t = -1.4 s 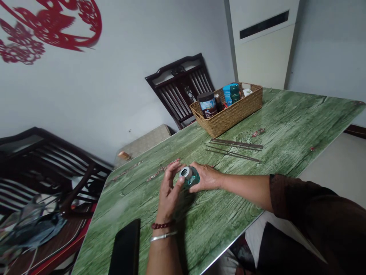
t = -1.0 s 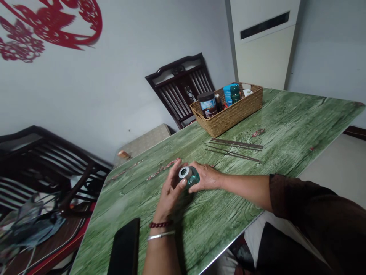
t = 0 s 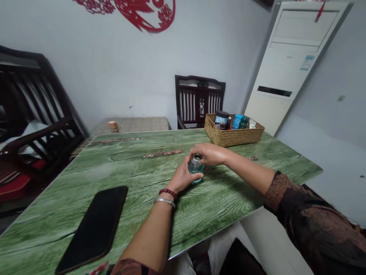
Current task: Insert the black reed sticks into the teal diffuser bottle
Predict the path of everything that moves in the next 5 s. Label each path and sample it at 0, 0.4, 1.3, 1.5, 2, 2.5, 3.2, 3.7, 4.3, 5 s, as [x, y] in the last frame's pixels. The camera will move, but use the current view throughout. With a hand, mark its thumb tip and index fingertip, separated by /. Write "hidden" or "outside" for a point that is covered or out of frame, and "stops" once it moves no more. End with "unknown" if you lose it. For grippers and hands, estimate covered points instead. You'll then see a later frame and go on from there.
silver bottle cap: [197, 158] [196, 161] [195, 158] [196, 162] [194, 161] [195, 161] [189, 160] stops
left hand: [203, 174]/[198, 159] [203, 175]/[198, 157] [203, 175]/[198, 159] [203, 175]/[198, 158] [203, 175]/[197, 159] [202, 176]/[197, 159] [197, 171]/[189, 157] [197, 168]/[186, 152] [174, 171]/[167, 164] [170, 172]/[167, 189]
right hand: [200, 160]/[190, 159] [197, 165]/[190, 163] [199, 160]/[188, 160] [200, 165]/[189, 164] [195, 166]/[196, 160] [193, 167]/[191, 157] [211, 160]/[211, 160] [210, 165]/[206, 159] [226, 157]/[217, 149] [225, 156]/[227, 169]

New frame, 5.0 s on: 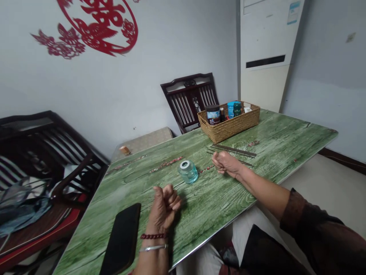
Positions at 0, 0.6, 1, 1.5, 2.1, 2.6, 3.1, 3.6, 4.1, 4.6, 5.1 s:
silver bottle cap: [185, 165] [185, 165] [185, 165] [185, 165] [185, 166] [185, 167] [185, 165] [185, 165] [172, 163] [166, 175] [173, 175]
left hand: [161, 187]/[168, 199] [190, 186]/[182, 198] [182, 185]/[177, 197] [164, 162]/[163, 163] [189, 168]/[185, 156] [170, 164]/[176, 155] [166, 163]/[175, 155] [167, 163]/[174, 156] [178, 165]/[168, 161] [174, 176]/[167, 169] [174, 165]/[172, 160]
right hand: [211, 156]/[221, 166] [200, 179]/[216, 179] [201, 176]/[216, 178] [191, 178]/[192, 160] [187, 183]/[187, 166] stops

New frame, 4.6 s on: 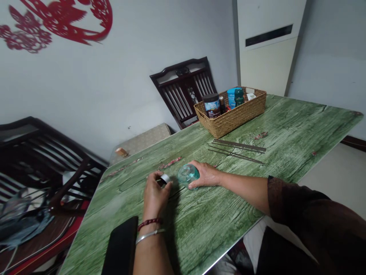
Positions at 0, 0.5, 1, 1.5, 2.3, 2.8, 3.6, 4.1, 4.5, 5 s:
silver bottle cap: [164, 180] [171, 179] stops
black reed stick: [233, 156] [233, 156] [228, 153] [230, 154] [178, 150] [152, 163] stops
black reed stick: [236, 154] [236, 154] [236, 154] hidden hidden hidden [232, 149] [213, 144] [176, 143] [167, 153]
left hand: [173, 181]/[164, 173] [170, 171]/[168, 163] [199, 179]/[187, 164] [200, 179]/[190, 164] [201, 180]/[191, 164] [199, 175]/[188, 163] stops
right hand: [188, 189]/[186, 168] [189, 190]/[185, 167] [233, 154]/[234, 154] [234, 153]/[235, 154] [176, 148]/[180, 143] [221, 137]/[219, 137] [233, 151]/[232, 147] [211, 138]/[209, 136] [175, 133]/[182, 131] [181, 150]/[181, 148]

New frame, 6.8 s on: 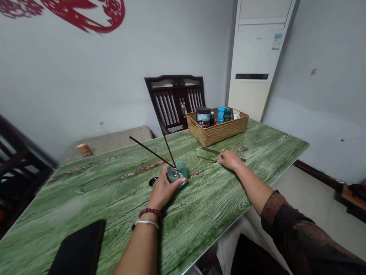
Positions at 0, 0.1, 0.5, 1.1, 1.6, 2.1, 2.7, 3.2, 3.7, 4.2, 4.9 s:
black reed stick: [216, 160] [215, 162] [210, 146] [175, 149] [171, 149] [171, 149] hidden hidden hidden hidden hidden
black reed stick: hidden hidden hidden hidden hidden [219, 154] [218, 157] [212, 155] [184, 134] [174, 147] hidden
right hand: [220, 161]/[220, 162] [220, 160]/[219, 163] [207, 139]/[207, 137] [171, 147]/[172, 144] [219, 149]/[217, 149] [222, 155]/[222, 156] [221, 158]/[221, 158] [212, 155]/[212, 156] [182, 126]/[188, 126] [172, 151]/[174, 148] [225, 151]/[224, 152]

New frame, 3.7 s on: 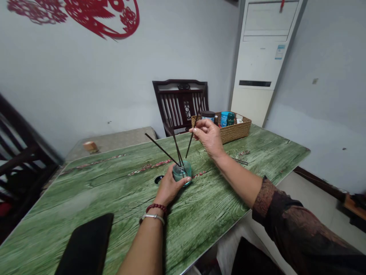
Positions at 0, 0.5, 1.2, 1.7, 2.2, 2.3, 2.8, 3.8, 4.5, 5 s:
black reed stick: [192, 134] [181, 147] hidden hidden hidden hidden hidden hidden hidden hidden
black reed stick: hidden [226, 158] [224, 156] [223, 155] [224, 155] [223, 157] [220, 155] [178, 149] hidden hidden
right hand: [192, 127]/[196, 127] [179, 150]/[182, 147] [229, 154]/[227, 154] [225, 157]/[225, 157] [225, 158]/[227, 158] [225, 156]/[226, 157] [222, 154]/[220, 155] [178, 153]/[179, 148] [223, 156]/[225, 155] [225, 158]/[225, 160]

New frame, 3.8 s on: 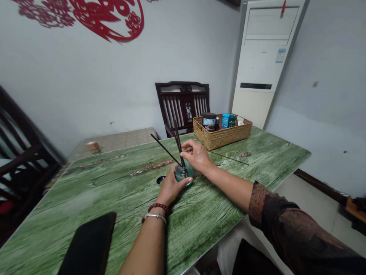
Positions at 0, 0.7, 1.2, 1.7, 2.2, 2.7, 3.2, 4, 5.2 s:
teal glass diffuser bottle: [184, 174] [184, 173] [184, 173] [184, 174] [184, 175] [184, 175] [184, 168] [180, 150] [180, 150]
black reed stick: [167, 151] [167, 151] [167, 151] [167, 151] [167, 151] [167, 151] [175, 149] [173, 132] [173, 132]
black reed stick: [229, 158] [226, 156] [225, 161] [213, 125] [186, 141] [184, 142] [182, 137] [177, 126] [177, 126]
left hand: [192, 178]/[183, 166] [191, 177]/[182, 167] [191, 177]/[183, 167] [192, 177]/[183, 167] [191, 178]/[183, 167] [191, 178]/[183, 165] [188, 172]/[179, 163] [177, 146]/[164, 143] [161, 158]/[158, 151]
right hand: [181, 153]/[181, 148] [224, 157]/[226, 156] [225, 159]/[226, 161] [210, 129]/[212, 131] [184, 139]/[188, 142] [186, 158]/[186, 156] [204, 164]/[202, 165] [200, 164]/[202, 164] [204, 156]/[200, 148]

